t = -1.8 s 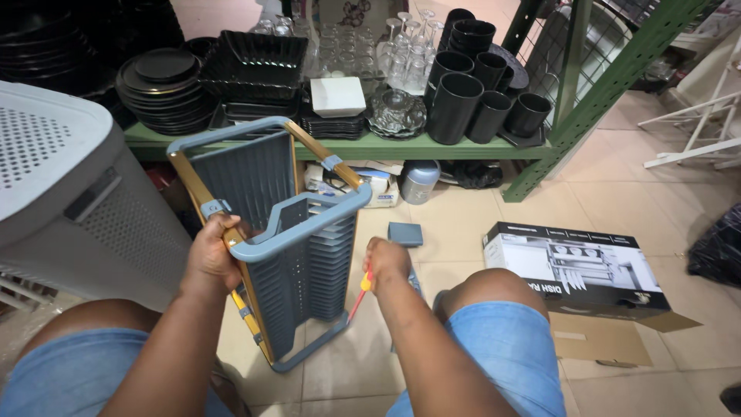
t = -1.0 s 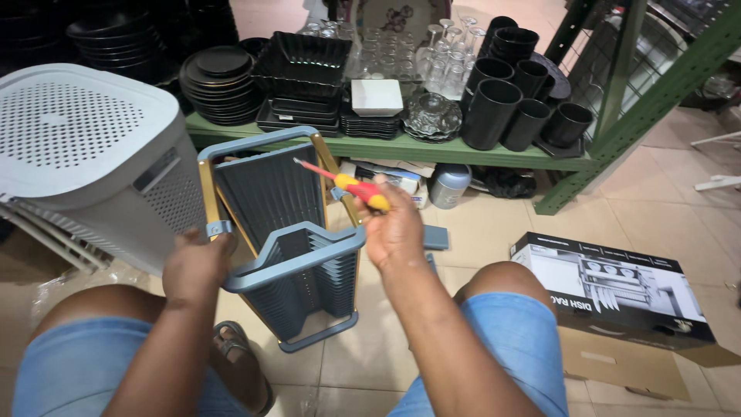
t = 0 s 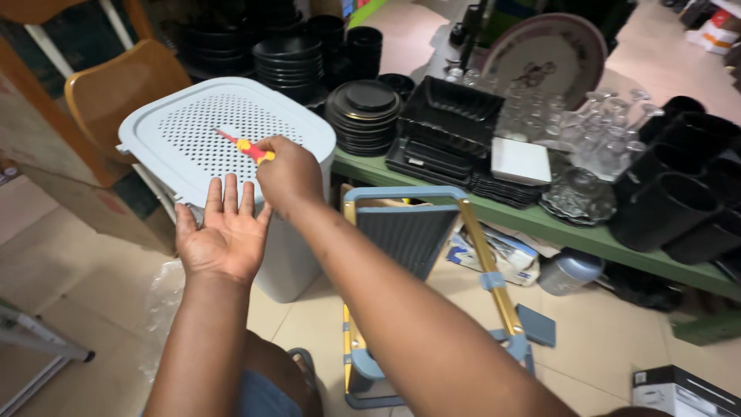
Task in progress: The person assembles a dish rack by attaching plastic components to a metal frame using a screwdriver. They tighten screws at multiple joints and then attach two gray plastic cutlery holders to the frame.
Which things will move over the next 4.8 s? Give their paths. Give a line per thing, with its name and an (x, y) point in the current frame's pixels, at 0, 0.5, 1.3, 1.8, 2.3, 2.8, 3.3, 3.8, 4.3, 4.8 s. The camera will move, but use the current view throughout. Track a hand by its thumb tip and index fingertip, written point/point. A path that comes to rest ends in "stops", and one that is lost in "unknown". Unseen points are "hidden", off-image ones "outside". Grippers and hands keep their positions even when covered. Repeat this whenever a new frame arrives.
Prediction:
red and yellow screwdriver: (249, 148) (219, 144) (245, 195) stops
gray plastic cutlery holder: hidden hidden hidden (469, 365) (469, 365) (558, 339) (586, 336) (576, 316) (529, 289) (521, 279)
gray plastic cutlery holder: (536, 326) (536, 326) (536, 326) (536, 326) (536, 326) (536, 326) (536, 326) (536, 326) (536, 326) (527, 290)
left hand: (176, 204)/(220, 175) (160, 205)/(201, 181) (315, 178)/(342, 155) (409, 260)/(426, 247) (484, 317)/(500, 330) (447, 305)/(458, 319) (476, 304)/(469, 312) (503, 314)/(495, 328) (471, 286)/(475, 288) (470, 282)/(476, 286)
right hand: (269, 163)/(259, 146) (249, 159)/(237, 146) (366, 182)/(361, 172) (440, 268)/(438, 264) (477, 360)/(492, 353) (474, 372)/(518, 358) (502, 345)/(518, 346) (514, 321)/(502, 339) (506, 300)/(536, 288) (501, 311)/(519, 306)

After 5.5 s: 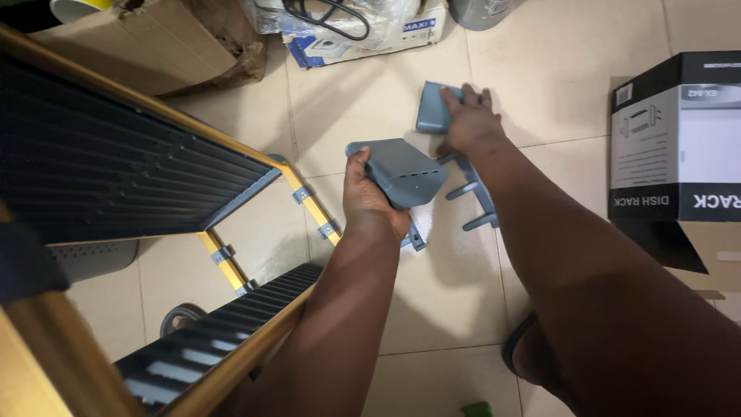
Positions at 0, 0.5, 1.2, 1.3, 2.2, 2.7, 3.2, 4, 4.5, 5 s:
gray plastic cutlery holder: (401, 171) (386, 199) hidden hidden hidden hidden hidden hidden hidden hidden
gray plastic cutlery holder: (442, 109) (425, 117) (396, 214) (342, 289) hidden hidden hidden hidden hidden hidden
left hand: (361, 151)/(373, 147) (367, 164)/(382, 150) (319, 214)/(366, 204) (271, 236)/(346, 221) unknown
right hand: (440, 157)/(444, 85) (414, 146)/(453, 108) (424, 157)/(387, 152) (408, 169)/(368, 162) unknown

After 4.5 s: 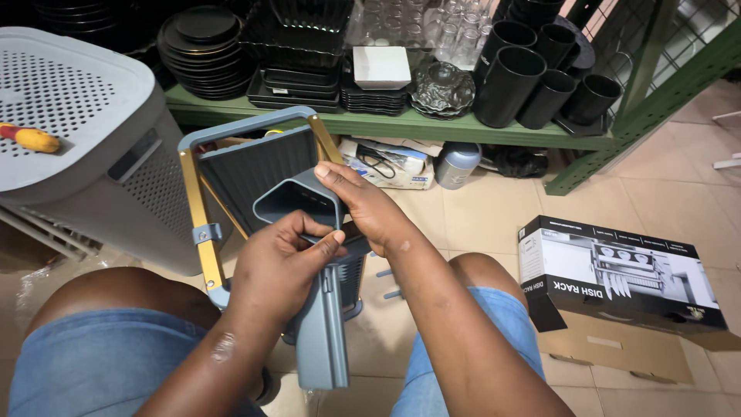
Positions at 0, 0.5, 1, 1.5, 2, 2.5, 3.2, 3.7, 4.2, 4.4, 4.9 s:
gray and gold dish rack: (264, 203) (264, 203) (264, 203) (264, 203) (264, 203) (264, 203) (264, 203) (264, 203) (275, 223) stops
gray plastic cutlery holder: (321, 324) (337, 326) (253, 325) (267, 307) (311, 261) (381, 224) (411, 247) (384, 277) (386, 250) (381, 245) (375, 244)
gray plastic cutlery holder: (303, 203) (320, 207) (330, 209) (329, 214) (285, 162) (277, 171) (316, 247) (297, 255) (301, 237) (298, 233) (293, 234)
left hand: (337, 239)/(335, 240) (357, 245)/(347, 240) (272, 214)/(299, 209) (289, 207)/(287, 204) (258, 171)/(259, 187) (262, 169)/(267, 187) (282, 187)/(313, 201) (268, 185)/(277, 199) (234, 239)/(214, 213) (232, 240)/(220, 223) (227, 229)/(204, 227)
right hand: (324, 169)/(315, 168) (336, 166)/(323, 177) (372, 201)/(356, 201) (364, 197)/(348, 193) (296, 272)/(313, 214) (383, 176)/(367, 188) (373, 186)/(347, 205) (330, 224)/(331, 233) (350, 205)/(335, 212) (344, 203)/(335, 212) (335, 209)/(329, 218)

